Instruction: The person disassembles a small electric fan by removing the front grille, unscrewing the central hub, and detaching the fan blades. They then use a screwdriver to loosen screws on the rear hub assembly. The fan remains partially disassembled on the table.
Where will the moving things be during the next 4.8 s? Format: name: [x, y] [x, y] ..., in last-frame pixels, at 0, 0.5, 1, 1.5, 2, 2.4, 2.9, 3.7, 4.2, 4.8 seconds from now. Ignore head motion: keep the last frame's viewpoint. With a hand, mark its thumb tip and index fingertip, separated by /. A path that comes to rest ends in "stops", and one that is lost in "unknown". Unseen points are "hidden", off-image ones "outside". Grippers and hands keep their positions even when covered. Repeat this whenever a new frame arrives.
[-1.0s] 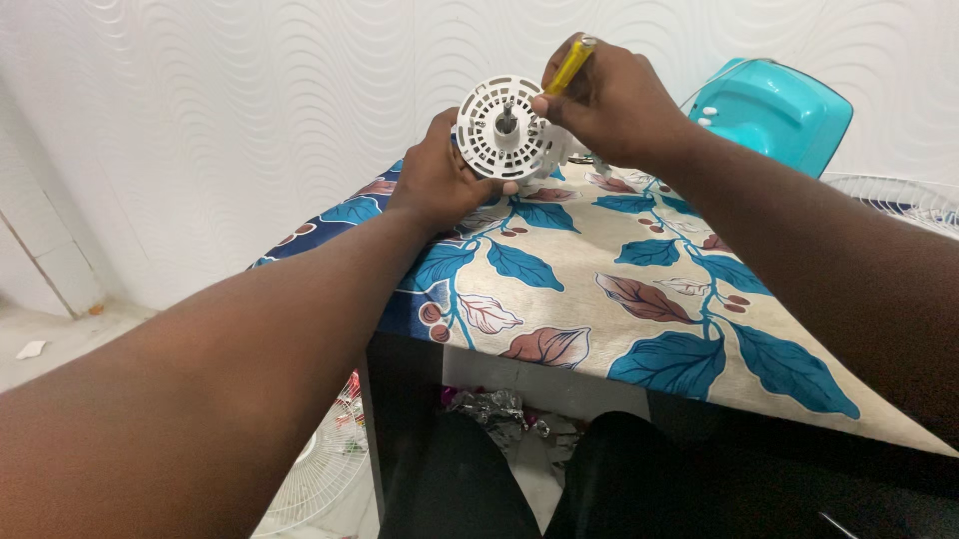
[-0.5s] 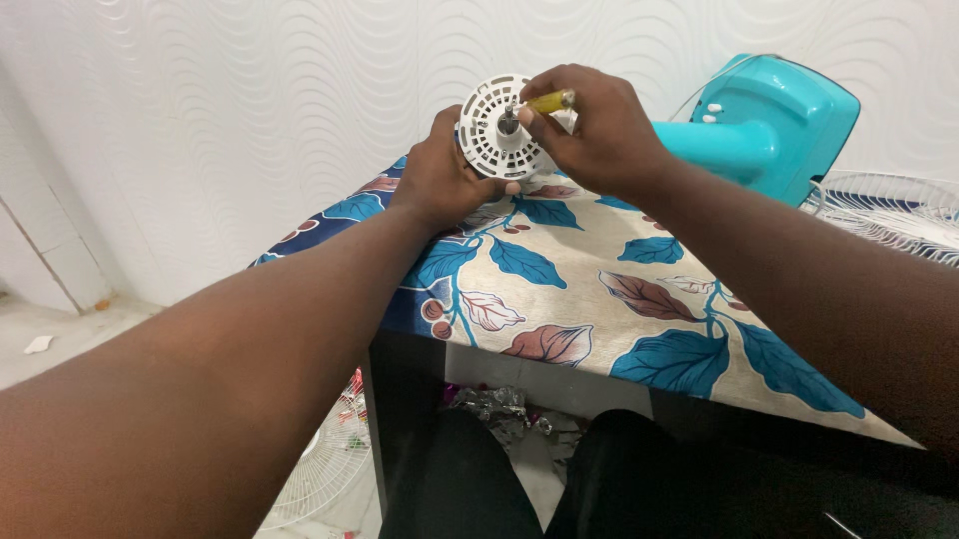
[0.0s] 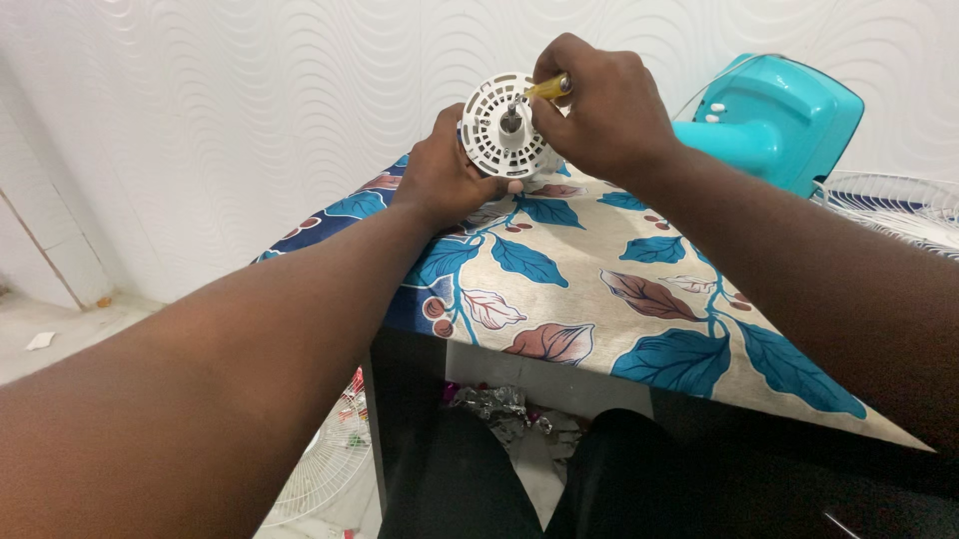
teal table fan with white motor housing: [686, 141] [685, 140] [684, 139] [680, 142] [674, 157] [677, 155] [665, 151] [670, 154] stops
yellow-handled screwdriver: [545, 90] [543, 92] [542, 89] [534, 101] [538, 155] [559, 170] [505, 154] hidden hidden [498, 158]
left hand: [520, 189]/[472, 111] [520, 191]/[471, 112] [518, 189]/[469, 111] [519, 196]/[468, 115] [518, 187]/[463, 139] [519, 191]/[460, 145] [509, 189]/[455, 142] [524, 141]/[498, 190] [516, 176]/[517, 195] [493, 152]/[500, 166]
right hand: [535, 100]/[548, 75] [539, 105]/[547, 78] [537, 107]/[545, 77] [530, 116]/[536, 90] [518, 166]/[520, 141] [533, 173]/[528, 152] [516, 172]/[511, 144] [528, 177]/[524, 129] [538, 178]/[544, 118] [542, 189]/[546, 116]

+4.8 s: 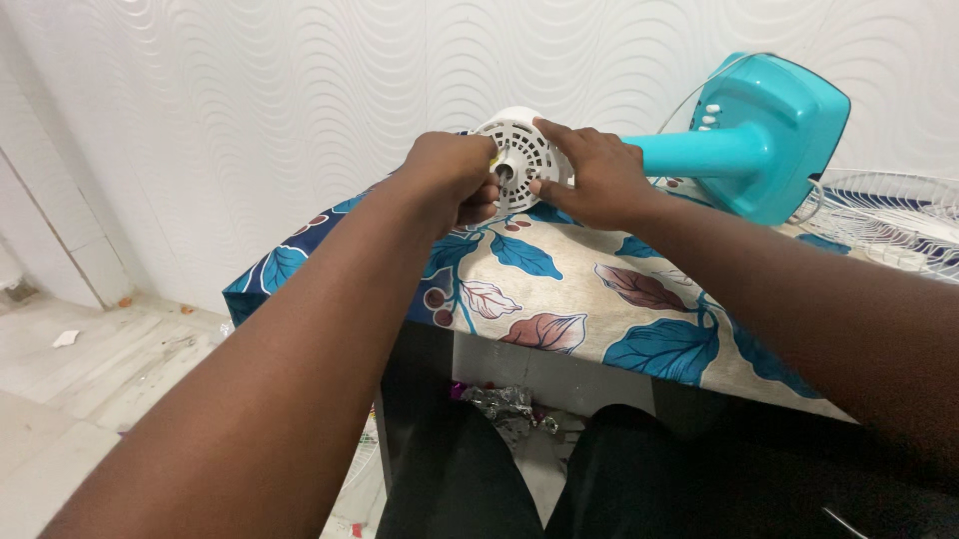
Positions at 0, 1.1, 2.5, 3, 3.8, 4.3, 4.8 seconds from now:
left hand: [488, 158]/[495, 171] [486, 165]/[474, 170] [498, 174]/[446, 154] [494, 172]/[466, 158] [504, 174]/[474, 158] [503, 176]/[477, 158] [493, 162]/[478, 155]

